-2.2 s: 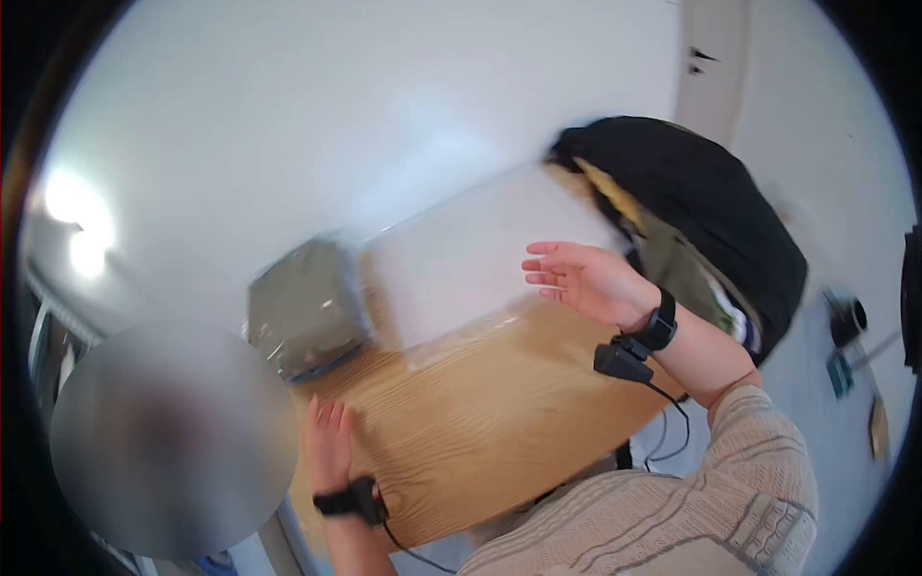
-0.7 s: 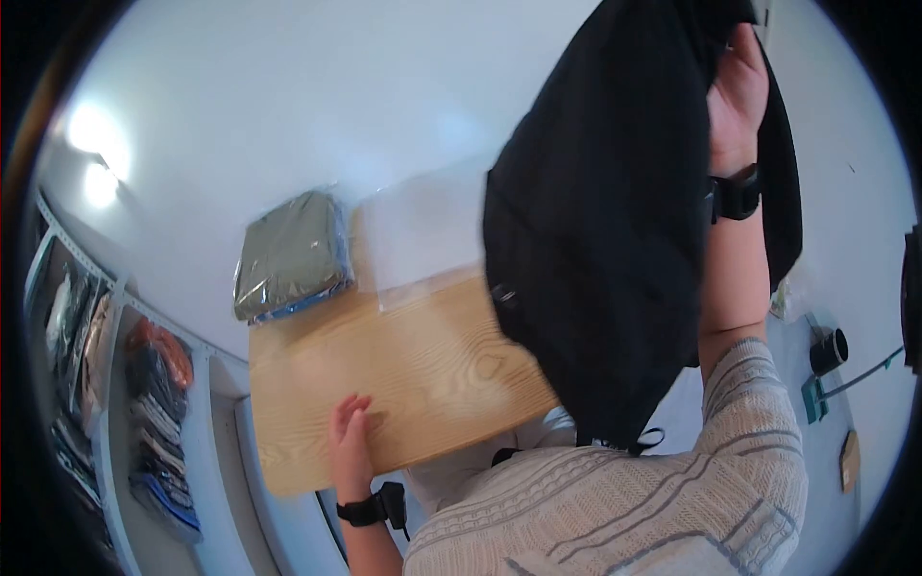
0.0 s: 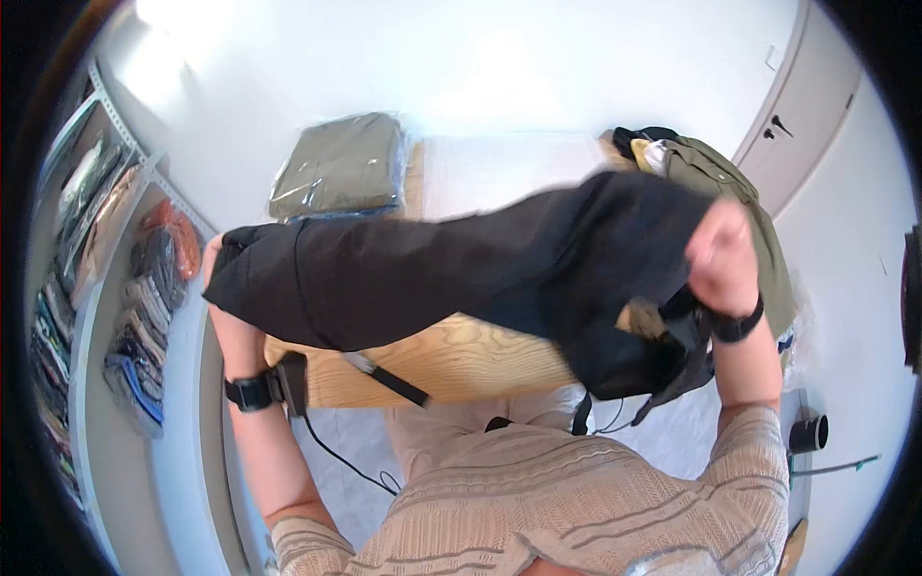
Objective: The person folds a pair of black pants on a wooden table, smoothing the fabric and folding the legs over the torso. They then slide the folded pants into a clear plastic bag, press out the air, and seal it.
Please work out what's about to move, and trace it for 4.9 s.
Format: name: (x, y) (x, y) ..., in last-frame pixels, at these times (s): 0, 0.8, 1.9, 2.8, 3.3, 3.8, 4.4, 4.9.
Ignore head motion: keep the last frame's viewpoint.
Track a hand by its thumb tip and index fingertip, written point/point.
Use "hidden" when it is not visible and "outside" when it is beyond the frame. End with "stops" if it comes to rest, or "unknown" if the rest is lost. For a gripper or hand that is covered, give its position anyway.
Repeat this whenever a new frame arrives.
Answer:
black pants: (490, 271) (424, 362) (437, 332) (471, 389) (439, 312) (435, 308) (482, 300) (499, 279)
left hand: (255, 253)/(248, 233) (325, 344)/(299, 289) (234, 282)/(227, 283) (182, 337)/(175, 352) (163, 302)/(162, 326) (250, 347)/(240, 354) (271, 325)/(285, 333) (274, 328)/(286, 333)
right hand: (694, 259)/(673, 235) (559, 365)/(555, 338) (608, 425)/(596, 392) (601, 387)/(603, 373) (694, 60)/(692, 45) (572, 175)/(565, 146) (658, 228)/(665, 227) (739, 142)/(738, 142)

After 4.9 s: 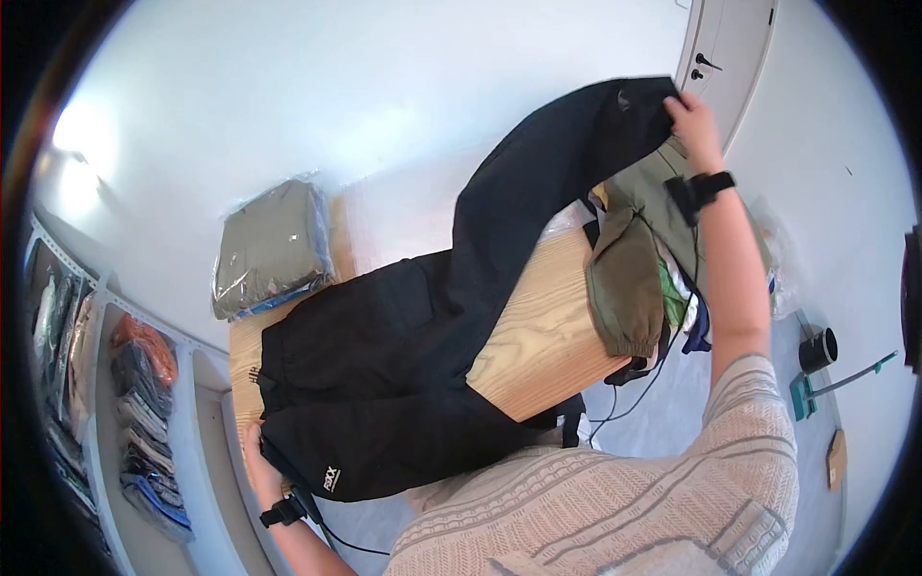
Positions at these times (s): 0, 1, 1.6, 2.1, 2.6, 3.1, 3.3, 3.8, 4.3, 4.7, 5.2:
black pants: (429, 346) (440, 355) (437, 351) (448, 360) (471, 439) (468, 316) (479, 300) (482, 297) (481, 299) (484, 301) (493, 307)
left hand: (254, 426)/(266, 427) (267, 427)/(265, 412) (260, 424)/(263, 410) (266, 433)/(266, 433) (188, 423)/(178, 427) (233, 338)/(218, 314) (269, 382)/(256, 351) (301, 425)/(298, 388) (297, 425)/(298, 391) (289, 428)/(297, 393) (282, 451)/(285, 413)
right hand: (665, 99)/(664, 99) (562, 378)/(572, 380) (571, 393)/(578, 401) (657, 390)/(656, 388) (869, 315)/(877, 306) (698, 167)/(702, 159) (673, 224)/(675, 215) (679, 184)/(677, 188) (661, 184)/(662, 193) (654, 176)/(661, 183) (696, 232)/(704, 242)

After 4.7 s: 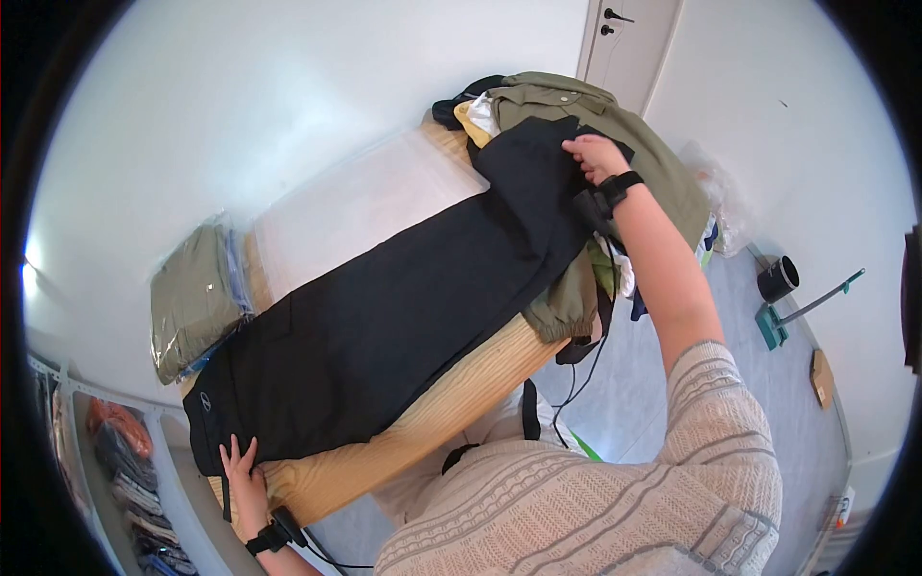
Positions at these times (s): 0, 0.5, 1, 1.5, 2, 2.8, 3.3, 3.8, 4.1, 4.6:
black pants: (396, 314) (405, 319) (360, 363) (397, 342) (394, 344) (345, 375) (339, 385) (339, 381) (351, 372) (362, 363)
left hand: (254, 477)/(251, 442) (255, 501)/(246, 463) (259, 498)/(253, 461) (261, 501)/(259, 461) (360, 487)/(337, 435) (381, 470)/(373, 436) (380, 468)/(373, 436) (391, 480)/(371, 436) (384, 442)/(370, 394) (417, 411)/(408, 365)
right hand: (563, 140)/(572, 146) (619, 191)/(630, 200) (611, 164)/(604, 168) (629, 182)/(620, 177) (619, 183)/(604, 182) (450, 358)/(417, 326) (446, 371)/(413, 344) (515, 295)/(512, 266) (524, 317)/(516, 298) (495, 239)/(489, 229)

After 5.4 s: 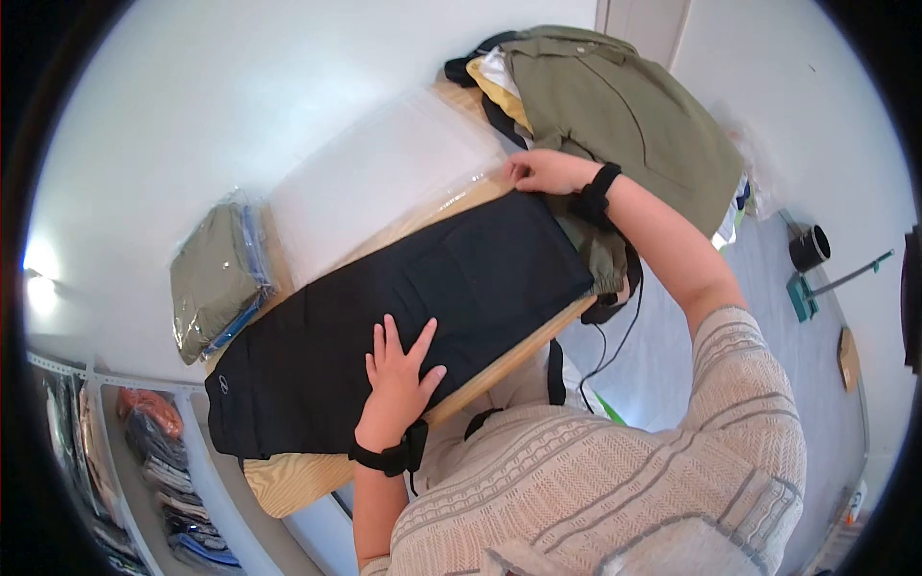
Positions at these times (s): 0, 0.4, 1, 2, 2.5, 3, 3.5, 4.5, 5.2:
black pants: (392, 324) (404, 321) (388, 330) (390, 328) (402, 325) (395, 329) (385, 331) (328, 364) (330, 364)
left hand: (440, 372)/(432, 323) (439, 369)/(428, 317) (441, 363)/(429, 312) (455, 335)/(439, 285) (460, 337)/(451, 293) (460, 336)/(451, 290) (470, 355)/(451, 298) (368, 412)/(370, 396) (353, 380)/(343, 352)
right hand: (517, 187)/(510, 176) (581, 294)/(541, 260) (587, 281)/(552, 251) (522, 188)/(527, 184) (545, 191)/(530, 169) (590, 244)/(584, 242) (578, 225)/(568, 210) (360, 389)/(347, 347) (457, 322)/(468, 281)

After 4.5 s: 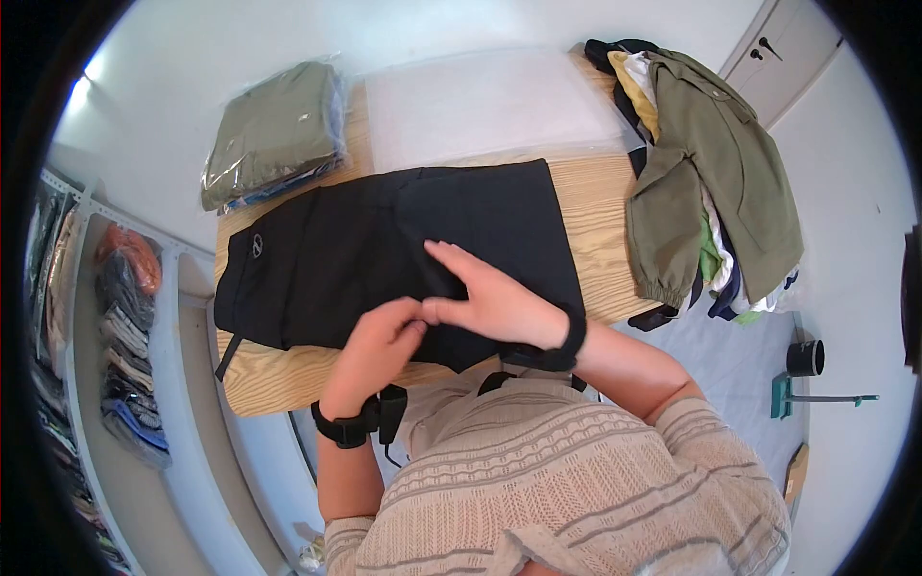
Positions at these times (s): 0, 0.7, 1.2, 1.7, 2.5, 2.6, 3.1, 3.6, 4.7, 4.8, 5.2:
black pants: (403, 259) (397, 262) (428, 266) (463, 273) (476, 265) (485, 255) (412, 277) (448, 261) (435, 277) (436, 277) (484, 268)
left hand: (425, 329)/(433, 311) (417, 288)/(418, 254) (461, 335)/(466, 296) (491, 266)/(489, 229) (515, 306)/(522, 260) (540, 301)/(541, 252) (489, 281)/(493, 249) (493, 273)/(481, 236) (407, 318)/(389, 271) (405, 317)/(388, 271) unknown
right hand: (436, 300)/(432, 249) (556, 271)/(569, 238) (598, 255)/(584, 241) (628, 261)/(621, 241) (646, 219)/(632, 208) (654, 198)/(641, 186) (478, 280)/(444, 217) (576, 197)/(561, 176) (460, 336)/(470, 293) (468, 320)/(486, 284) (684, 212)/(687, 192)

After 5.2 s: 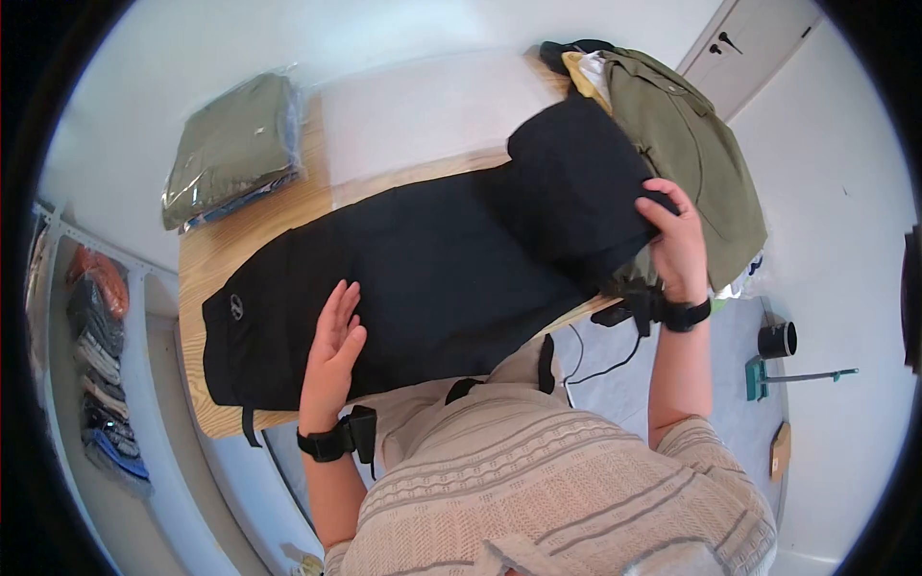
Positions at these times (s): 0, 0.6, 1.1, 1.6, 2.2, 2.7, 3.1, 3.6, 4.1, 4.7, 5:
black pants: (439, 274) (461, 266) (455, 269) (454, 271) (467, 267) (478, 261) (427, 279) (404, 285) (421, 285) (432, 278) (418, 289)
right hand: (639, 205)/(642, 186) (581, 246)/(590, 214) (562, 242)/(558, 219) (572, 237)/(562, 212) (719, 208)/(710, 197) (718, 177)/(698, 167) (540, 203)/(538, 174) (484, 306)/(471, 251) (606, 275)/(608, 224) (610, 205)/(587, 171) (582, 206)/(563, 173)

